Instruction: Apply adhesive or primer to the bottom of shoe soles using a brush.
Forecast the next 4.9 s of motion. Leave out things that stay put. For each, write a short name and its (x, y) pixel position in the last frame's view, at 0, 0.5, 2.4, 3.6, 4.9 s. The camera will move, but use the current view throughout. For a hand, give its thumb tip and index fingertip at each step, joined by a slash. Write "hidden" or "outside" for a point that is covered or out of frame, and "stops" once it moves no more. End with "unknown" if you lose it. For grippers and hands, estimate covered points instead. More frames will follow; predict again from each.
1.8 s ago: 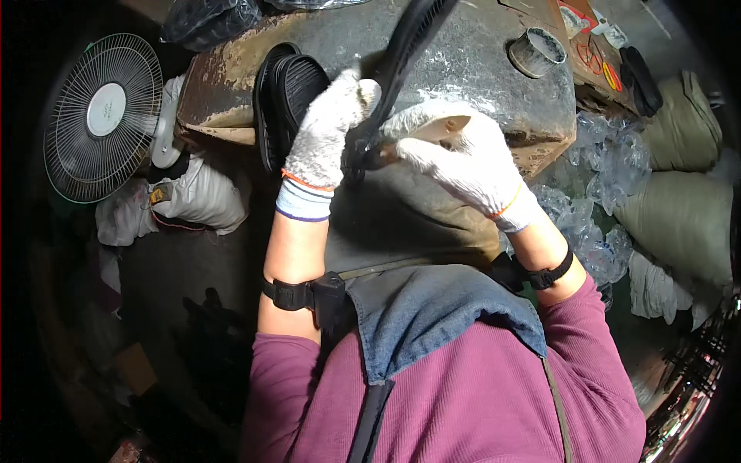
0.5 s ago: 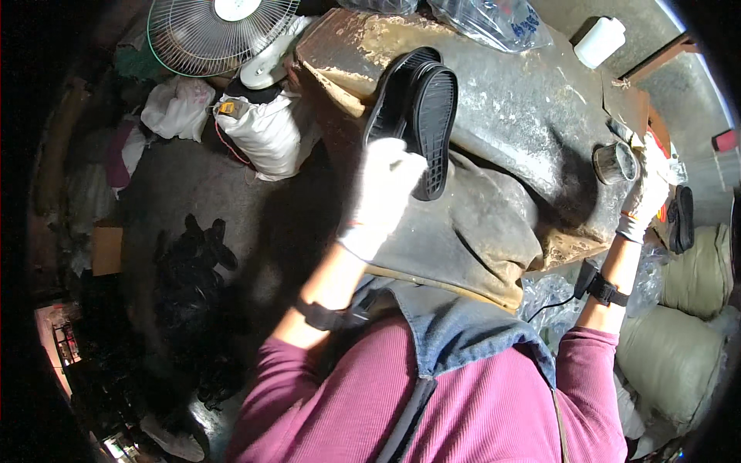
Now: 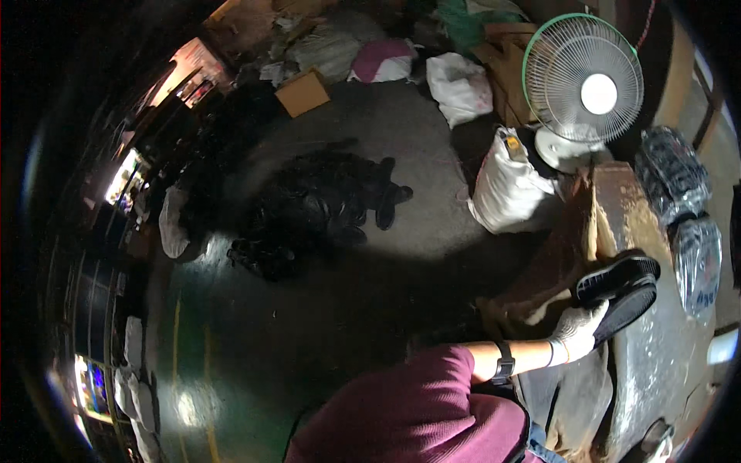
wooden-handled brush: hidden hidden (647, 446) (656, 416) (626, 392)
black shoe sole: (617, 315) (644, 330) (629, 390) (620, 381) (643, 350)
left hand: (596, 331)/(608, 304) (638, 324)/(643, 330) (631, 370)/(625, 378) (624, 350)/(624, 387) (616, 342)/(631, 335)

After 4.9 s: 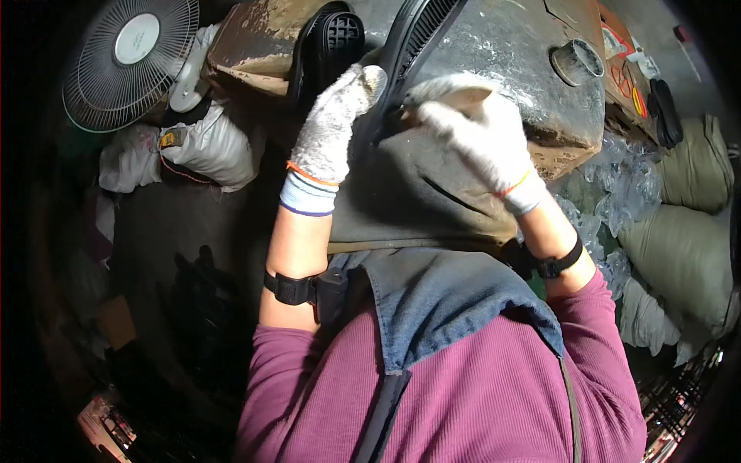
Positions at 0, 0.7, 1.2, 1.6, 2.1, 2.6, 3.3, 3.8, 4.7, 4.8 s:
wooden-handled brush: (442, 104) (471, 28) (500, 38) (591, 60) (573, 61) (600, 55) (516, 20) (471, 103) (517, 35) (510, 32)
black shoe sole: (338, 56) (338, 56) (341, 85) (333, 98) (387, 45) (407, 22) (449, 85) (433, 64) (449, 106) (449, 103)
left hand: (368, 101)/(371, 74) (187, 355)/(177, 318) (323, 79)/(330, 65) (351, 82)/(349, 84) (347, 33)/(353, 21) (379, 16)/(420, 26) (402, 60)/(465, 84) (394, 59)/(444, 67) (404, 76)/(459, 104) (406, 74)/(465, 103)
right hand: (423, 115)/(418, 99) (499, 25)/(485, 17) (532, 53)/(526, 38) (588, 61)/(588, 53) (580, 61)/(576, 57) (600, 65)/(601, 58) (530, 29)/(520, 6) (459, 101)/(453, 87) (495, 34)/(494, 24) (490, 30)/(489, 20)

